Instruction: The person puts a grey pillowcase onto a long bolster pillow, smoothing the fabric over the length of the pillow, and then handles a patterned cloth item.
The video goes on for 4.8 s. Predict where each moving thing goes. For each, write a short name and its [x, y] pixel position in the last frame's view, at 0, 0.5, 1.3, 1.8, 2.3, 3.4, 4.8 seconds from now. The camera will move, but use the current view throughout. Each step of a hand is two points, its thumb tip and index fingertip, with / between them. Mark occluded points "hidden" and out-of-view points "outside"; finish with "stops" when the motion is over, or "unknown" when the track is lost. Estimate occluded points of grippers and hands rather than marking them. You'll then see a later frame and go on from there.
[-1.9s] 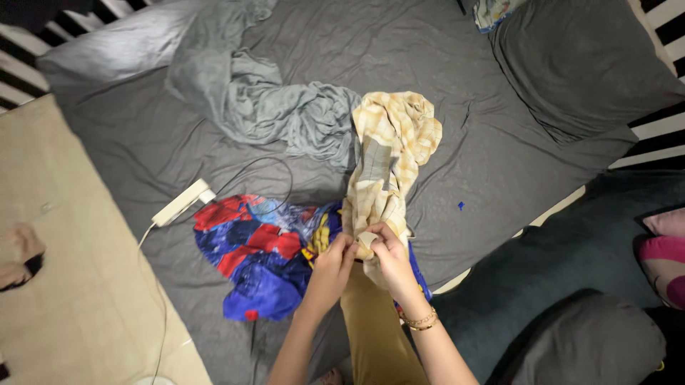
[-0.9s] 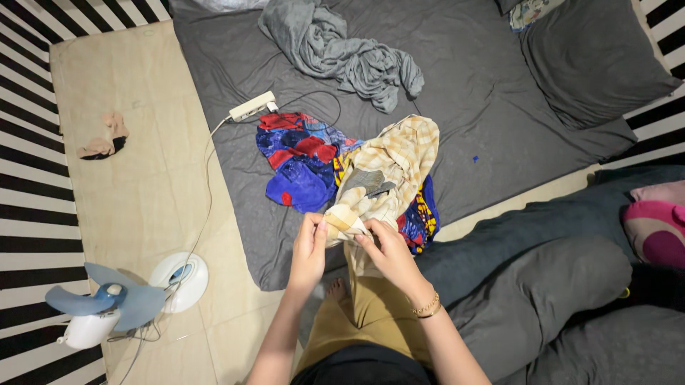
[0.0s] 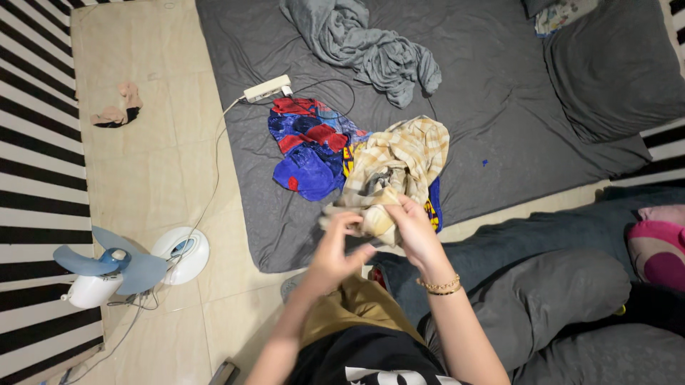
beige and white plaid cloth: [394, 176] [398, 169] [388, 168] [348, 184] [344, 174] [336, 188] [349, 175]
left hand: [366, 243]/[356, 218] [334, 192]/[345, 195] [345, 204]/[337, 199] [237, 208]/[233, 217] [312, 207]/[297, 173] [278, 175]/[277, 177] [319, 199]/[318, 199]
right hand: [387, 203]/[375, 200] [386, 204]/[381, 177] [350, 199]/[356, 208] [355, 207]/[351, 188] [338, 202]/[331, 180] [347, 181]/[345, 186] [330, 206]/[340, 196]

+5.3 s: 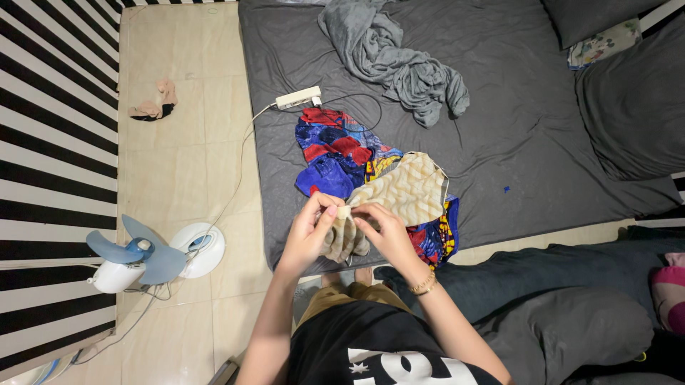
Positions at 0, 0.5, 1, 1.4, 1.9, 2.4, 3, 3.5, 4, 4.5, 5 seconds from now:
beige and white plaid cloth: [387, 198] [375, 206] [378, 201] [375, 207] stops
left hand: [333, 209]/[334, 214] [312, 201]/[311, 204] [352, 221]/[347, 218] [350, 222]/[345, 223] [324, 204]/[319, 201] [354, 233]/[345, 231] [337, 204]/[333, 197] [353, 233]/[346, 230] [343, 223]/[343, 224] [341, 209]/[331, 201] [351, 223]/[348, 213]
right hand: [356, 225]/[355, 213] [373, 213]/[379, 212] [370, 220]/[375, 199] [379, 224]/[383, 226] [405, 201]/[410, 192] [390, 212]/[387, 217] [401, 200]/[402, 188] [390, 209]/[391, 203] [405, 206]/[405, 202] [402, 211]/[404, 192] [396, 213]/[396, 205]

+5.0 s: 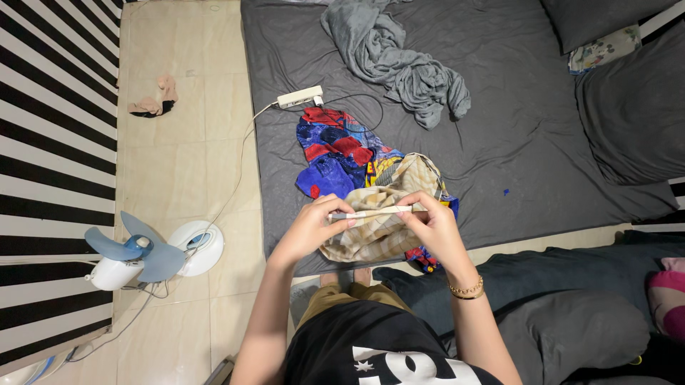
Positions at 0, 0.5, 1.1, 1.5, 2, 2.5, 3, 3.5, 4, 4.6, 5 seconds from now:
beige and white plaid cloth: [380, 212] [385, 202] [381, 206] [386, 200] [371, 212] [382, 206] [384, 198] [379, 198] [373, 198] [371, 197] [367, 200]
left hand: [354, 223]/[352, 213] [355, 223]/[369, 208] [350, 209]/[350, 200] [358, 203]/[353, 188] [307, 190]/[321, 189] [380, 224]/[378, 220] [341, 203]/[343, 209] [342, 195]/[344, 205] [327, 190]/[331, 198] [316, 183]/[320, 192] [303, 182]/[311, 190]
right hand: [399, 214]/[399, 206] [379, 219]/[374, 210] [381, 220]/[382, 216] [365, 220]/[363, 211] [381, 208]/[380, 190] [398, 197]/[392, 189] [366, 223]/[370, 219] [363, 232]/[371, 231] [376, 216]/[384, 212] [372, 231]/[374, 226] [378, 220]/[381, 207]

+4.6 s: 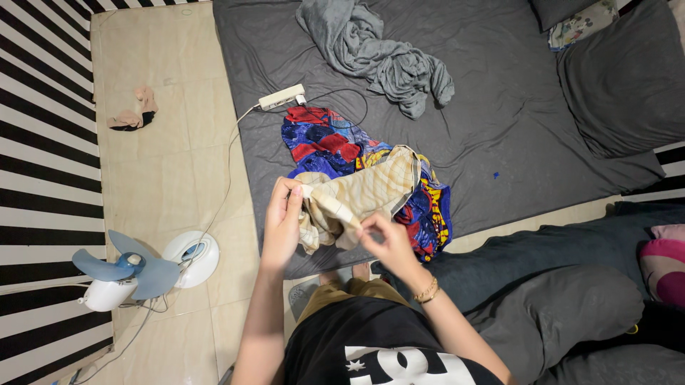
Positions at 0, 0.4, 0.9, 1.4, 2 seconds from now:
beige and white plaid cloth: [356, 197] [352, 201] [349, 199] [352, 200] [346, 206]
left hand: [299, 188]/[304, 196] [286, 188]/[294, 196] [278, 187]/[289, 193] [285, 193]/[294, 199] [265, 190]/[275, 197]
right hand: [361, 231]/[363, 226] [365, 220]/[368, 206] [360, 228]/[365, 232] [402, 196]/[408, 198] [391, 202]/[400, 200]

